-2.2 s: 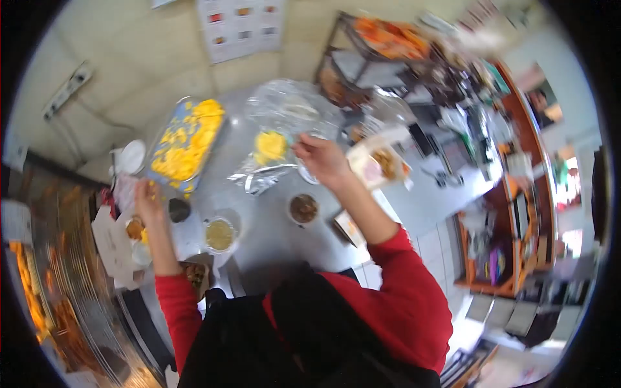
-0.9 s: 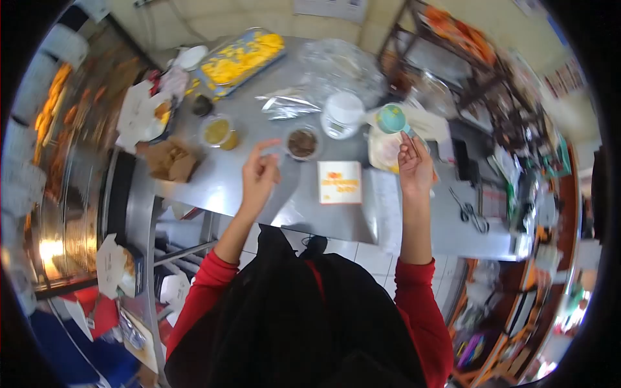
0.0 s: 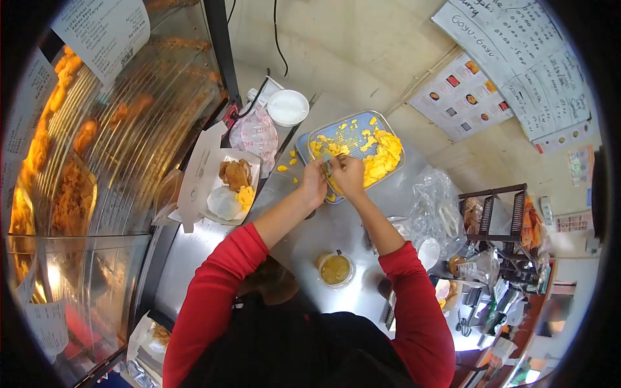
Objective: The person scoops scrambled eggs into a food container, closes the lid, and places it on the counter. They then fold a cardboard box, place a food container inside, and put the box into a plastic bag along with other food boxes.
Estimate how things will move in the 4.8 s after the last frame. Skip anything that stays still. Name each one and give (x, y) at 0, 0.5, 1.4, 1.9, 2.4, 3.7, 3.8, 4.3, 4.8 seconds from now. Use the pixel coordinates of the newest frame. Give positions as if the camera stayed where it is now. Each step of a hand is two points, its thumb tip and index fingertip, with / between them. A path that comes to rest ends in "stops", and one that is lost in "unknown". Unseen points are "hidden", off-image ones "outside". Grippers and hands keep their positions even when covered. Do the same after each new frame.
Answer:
teal measuring scoop: (327, 164) (347, 150) (322, 145) (337, 160) (327, 167) (166, 314) (163, 310) (267, 219) (364, 140)
blue tray of scrambled eggs: (353, 154) (352, 155) (352, 154) (348, 158) (349, 158) (357, 166) stops
left hand: (321, 156)/(334, 153) (322, 161)/(331, 159) (308, 145)/(322, 142) (303, 155)/(306, 151) (309, 164)/(321, 164) (296, 374)/(291, 372) (292, 375)/(288, 373) (260, 360)/(258, 354) (244, 339)/(247, 333)
right hand: (334, 159)/(333, 166) (355, 144)/(359, 149) (322, 152)/(326, 154) (336, 165)/(339, 169) (347, 155)/(344, 159) (187, 343)/(177, 345) (185, 345)/(174, 348) (263, 325)/(263, 304) (367, 313)/(372, 307)

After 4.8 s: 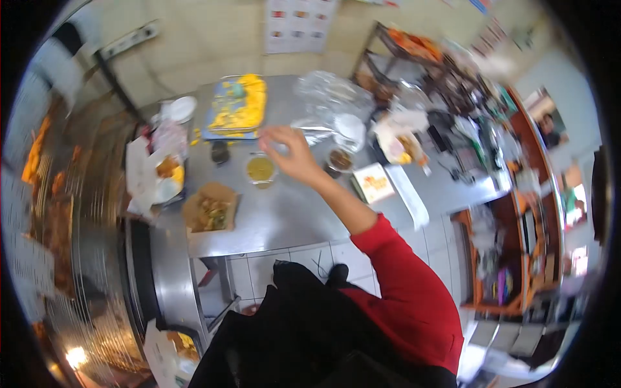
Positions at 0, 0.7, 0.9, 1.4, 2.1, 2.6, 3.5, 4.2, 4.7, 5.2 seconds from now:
orange meal box with chicken pieces and pink-wrapped rice: (401, 142) (402, 146) (401, 146) (400, 152) (397, 154) stops
left hand: (261, 314)/(262, 308) (403, 167)/(401, 159) (404, 163)/(401, 160) (410, 168)/(408, 165) (420, 221)/(425, 211) (420, 220)/(425, 211) (322, 104)/(316, 102) (350, 67)/(346, 71) (403, 150)/(401, 130) (408, 149)/(399, 140)
right hand: (265, 145)/(265, 139) (408, 188)/(419, 176) (405, 194)/(410, 192) (423, 192)/(425, 185) (421, 188)/(419, 188) (422, 187)/(420, 184) (433, 182)/(433, 177) (433, 182)/(433, 176) (448, 162)/(447, 156) (463, 62)/(463, 60)

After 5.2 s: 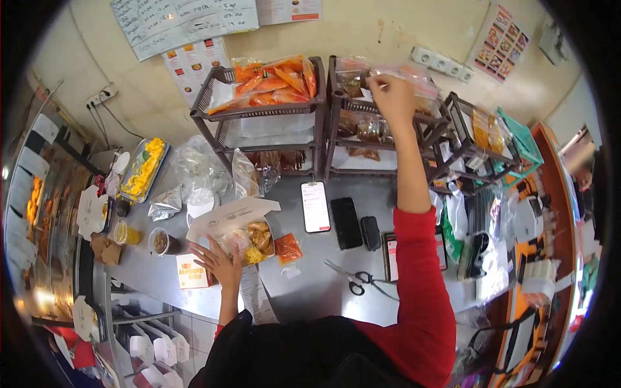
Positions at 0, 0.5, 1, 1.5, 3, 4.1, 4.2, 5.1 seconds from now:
orange meal box with chicken pieces and pink-wrapped rice: (243, 239) (241, 242) (239, 241) (253, 273) (253, 276) (272, 275) (272, 275) (258, 279)
brown sauce packet: hidden (363, 91) (226, 235) (226, 235) hidden hidden hidden hidden
left hand: (234, 245)/(205, 236) (199, 240)/(184, 231) (196, 228)/(203, 222) (214, 262)/(217, 260) (256, 298)/(239, 269) (470, 289)/(479, 270) (478, 285)/(481, 271) (271, 302)/(257, 269)
right hand: (371, 84)/(377, 81) (370, 86)/(370, 82) (260, 212)/(266, 202) (258, 236)/(255, 234) (271, 291)/(248, 275) (487, 264)/(481, 266) (486, 268)/(483, 267) (317, 305)/(314, 304)

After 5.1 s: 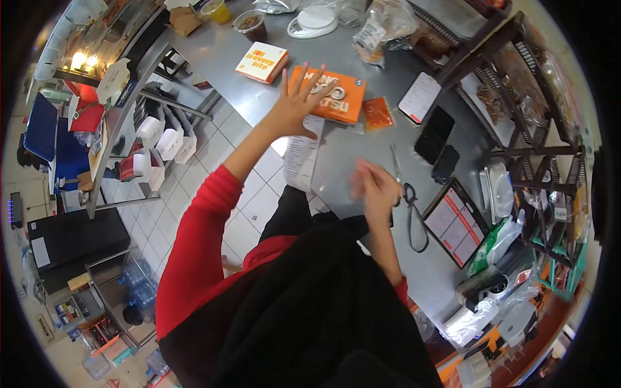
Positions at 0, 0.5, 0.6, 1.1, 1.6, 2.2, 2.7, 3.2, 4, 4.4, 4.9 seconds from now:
orange meal box with chicken pieces and pink-wrapped rice: (327, 95) (321, 91) (322, 90) (314, 71) (326, 131) (307, 103) stops
orange meal box with cutlet and white-wrapped rice: outside outside outside outside outside outside outside outside (311, 43) (330, 124) (314, 100)
long paper receipt: (303, 152) (303, 152) (303, 152) (303, 132) (325, 83) (329, 64) stops
left hand: (316, 132)/(335, 84) (314, 112)/(320, 75) (310, 112)/(319, 77) (300, 132)/(301, 107) (313, 88)/(320, 70) (154, 31)/(156, 30) (191, 4)/(191, 10) outside (276, 37)/(268, 43) (290, 110)/(280, 116) (263, 82)/(249, 49)
right hand: (362, 167)/(358, 164) (326, 110)/(338, 92) (323, 118)/(323, 91) (312, 104)/(319, 45) (310, 160)/(305, 104) (215, 5)/(213, 1) outside outside (355, 60)/(360, 68) (373, 157)/(374, 161) (435, 119)/(444, 113)

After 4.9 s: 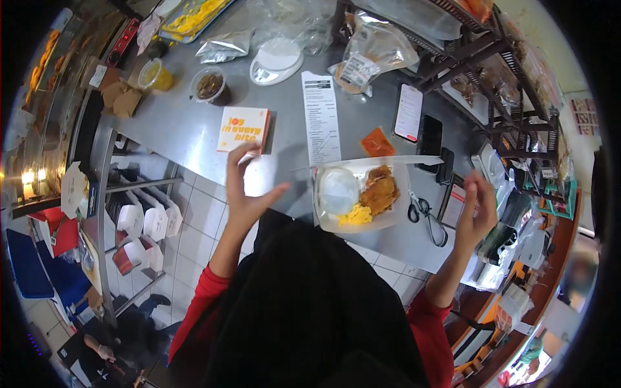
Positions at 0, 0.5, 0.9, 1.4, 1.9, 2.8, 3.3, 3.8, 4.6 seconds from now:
left hand: (288, 183)/(253, 146) (346, 168)/(350, 153) (323, 166)/(337, 155) (296, 25)/(301, 18) (315, 21)/(315, 19) (306, 15)/(301, 13) (306, 30)/(309, 25) (291, 1)/(285, 4) outside/(266, 0)
right hand: (466, 183)/(470, 174) (435, 170)/(419, 160) (456, 177)/(439, 156) (447, 212)/(442, 203) (436, 218)/(432, 206) (429, 226)/(423, 215) (433, 226)/(429, 214) (419, 213)/(417, 205) (450, 134)/(450, 120)

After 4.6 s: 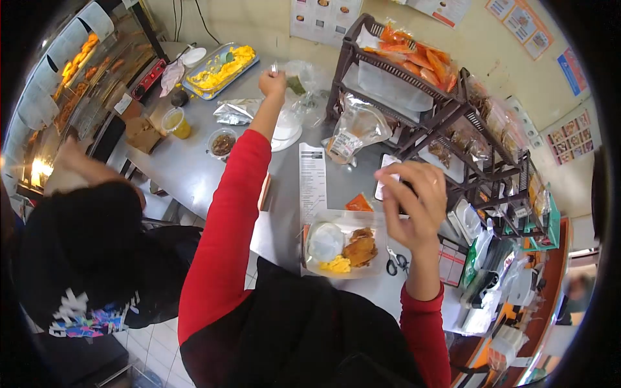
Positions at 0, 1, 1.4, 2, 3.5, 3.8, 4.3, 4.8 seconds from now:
orange meal box with cutlet and white-wrapped rice: (341, 245) (348, 248) (346, 244) (348, 245) (349, 251) (347, 251) (357, 251) (357, 251)
green sauce packet: (294, 84) (363, 230) (363, 230) (363, 230) hidden hidden hidden hidden
left hand: (282, 71)/(277, 76) (324, 232)/(317, 208) (309, 222)/(306, 214) (317, 213)/(313, 204) (332, 271)/(338, 237) (325, 275)/(348, 249) (455, 295)/(465, 286) (478, 309)/(481, 300)
right hand: (393, 189)/(388, 179) (462, 201)/(471, 186) (474, 81)/(478, 85) (419, 260)/(416, 247) (361, 264)/(346, 254) (360, 279)/(348, 264) (485, 309)/(490, 311) (481, 313)/(480, 310)

